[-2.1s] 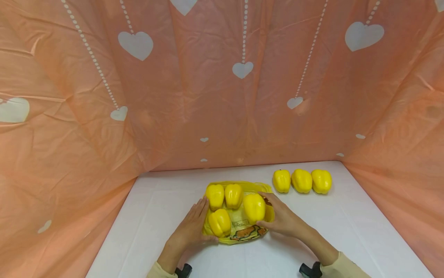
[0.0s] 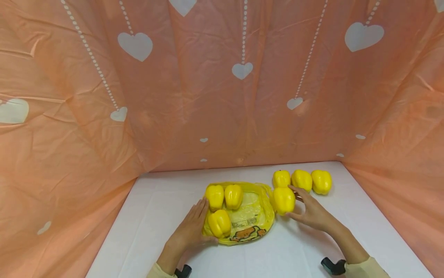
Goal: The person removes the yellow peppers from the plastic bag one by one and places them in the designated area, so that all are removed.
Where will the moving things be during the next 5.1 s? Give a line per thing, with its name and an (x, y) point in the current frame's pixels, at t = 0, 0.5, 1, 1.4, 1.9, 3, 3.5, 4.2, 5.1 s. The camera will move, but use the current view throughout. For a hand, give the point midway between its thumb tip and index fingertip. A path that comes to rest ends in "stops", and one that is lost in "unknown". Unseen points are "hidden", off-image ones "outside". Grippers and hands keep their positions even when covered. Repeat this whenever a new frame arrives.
right hand: (285, 201) (287, 202) (288, 203) (288, 202) (280, 196) (243, 196) (236, 196) stops

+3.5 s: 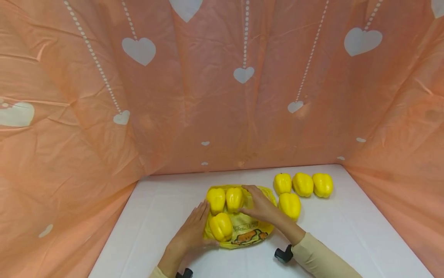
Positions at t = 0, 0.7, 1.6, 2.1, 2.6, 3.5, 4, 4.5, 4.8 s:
yellow bell pepper: (234, 199) (234, 199) (236, 198) (240, 198) (245, 198) (257, 196) (267, 196) (277, 195) (282, 195)
right hand: (237, 198) (233, 199) (235, 198) (239, 198) (245, 198) (258, 196) (268, 196) (278, 196) (285, 194)

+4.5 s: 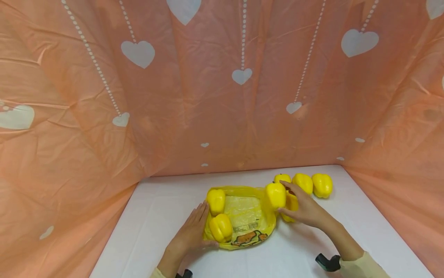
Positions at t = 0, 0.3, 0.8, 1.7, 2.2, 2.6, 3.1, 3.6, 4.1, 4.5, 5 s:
yellow bell pepper: (276, 196) (281, 195) (292, 195) (306, 197) (311, 198) (313, 202) (311, 207) stops
right hand: (278, 196) (284, 195) (293, 194) (309, 197) (313, 199) (314, 204) (313, 207) (311, 208) (311, 207) (311, 206) (307, 201)

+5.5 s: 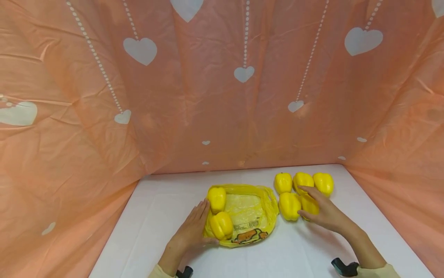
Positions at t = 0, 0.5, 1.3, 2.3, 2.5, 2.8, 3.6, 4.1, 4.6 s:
right hand: (295, 200) (280, 204) (254, 211) (230, 220) (228, 221) (224, 223) (221, 223) (224, 223) (228, 219)

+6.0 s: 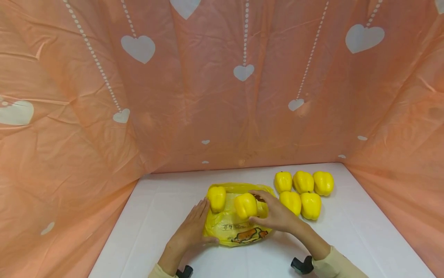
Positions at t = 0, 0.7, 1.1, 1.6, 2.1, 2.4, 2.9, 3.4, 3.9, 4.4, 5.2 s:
yellow bell pepper: (246, 205) (263, 198) (273, 195) (287, 192) (302, 188) (311, 187) (322, 189) (329, 192) (334, 195) (335, 201) (334, 205)
right hand: (246, 206) (264, 198) (275, 196) (288, 192) (303, 189) (310, 189) (322, 190) (330, 192) (333, 195) (333, 201) (334, 205)

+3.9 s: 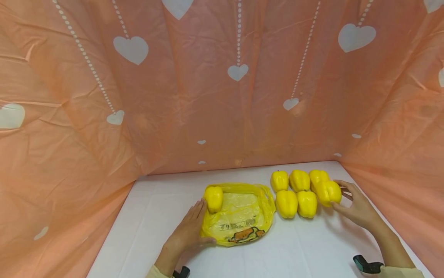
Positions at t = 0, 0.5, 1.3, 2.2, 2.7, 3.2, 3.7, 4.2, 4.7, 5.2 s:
yellow bell pepper: (329, 193) (330, 199) stops
right hand: (329, 194) (329, 199) (330, 203) (318, 189) (302, 187) (286, 188) (267, 191) (247, 195) (233, 197) (223, 198)

